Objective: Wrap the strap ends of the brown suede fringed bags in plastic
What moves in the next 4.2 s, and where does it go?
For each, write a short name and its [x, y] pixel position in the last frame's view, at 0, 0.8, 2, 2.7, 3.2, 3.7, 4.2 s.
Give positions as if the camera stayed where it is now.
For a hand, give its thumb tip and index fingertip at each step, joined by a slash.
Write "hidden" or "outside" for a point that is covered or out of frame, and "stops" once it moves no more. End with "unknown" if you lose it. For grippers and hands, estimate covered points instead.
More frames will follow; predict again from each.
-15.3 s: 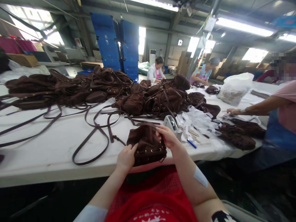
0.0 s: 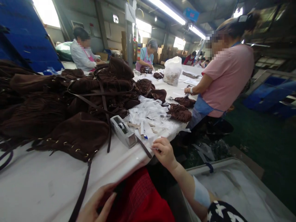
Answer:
translucent plastic strip: hidden [120, 178] hidden [133, 124] [123, 108] hidden hidden
left hand: [119, 189]/[121, 182] [122, 167]/[121, 179] [138, 121]/[135, 123] [130, 99]/[131, 106] [110, 107]/[102, 101] [131, 112]/[129, 106] [144, 122]/[144, 120]
right hand: [152, 149]/[151, 150] [167, 131]/[168, 124] [152, 113]/[152, 112] [138, 140]/[138, 141] [148, 131]/[149, 124] [174, 130]/[176, 132] [178, 132]/[178, 138]

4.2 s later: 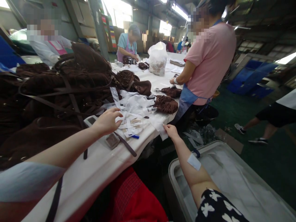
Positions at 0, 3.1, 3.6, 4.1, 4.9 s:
translucent plastic strip: hidden [133, 79] [128, 115] [120, 180] outside
right hand: [163, 125]/[164, 130] [139, 68]/[138, 71] unknown

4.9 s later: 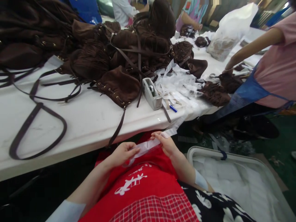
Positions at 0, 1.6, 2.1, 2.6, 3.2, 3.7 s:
translucent plastic strip: [148, 146] [146, 88] [159, 60] hidden hidden hidden
clear plastic sleeve strip: hidden hidden hidden [43, 193] outside outside
right hand: [156, 134]/[154, 135] [126, 38]/[128, 42] [147, 71]/[150, 68] [98, 141]/[101, 143] [61, 172]/[62, 175] [62, 183]/[64, 191]

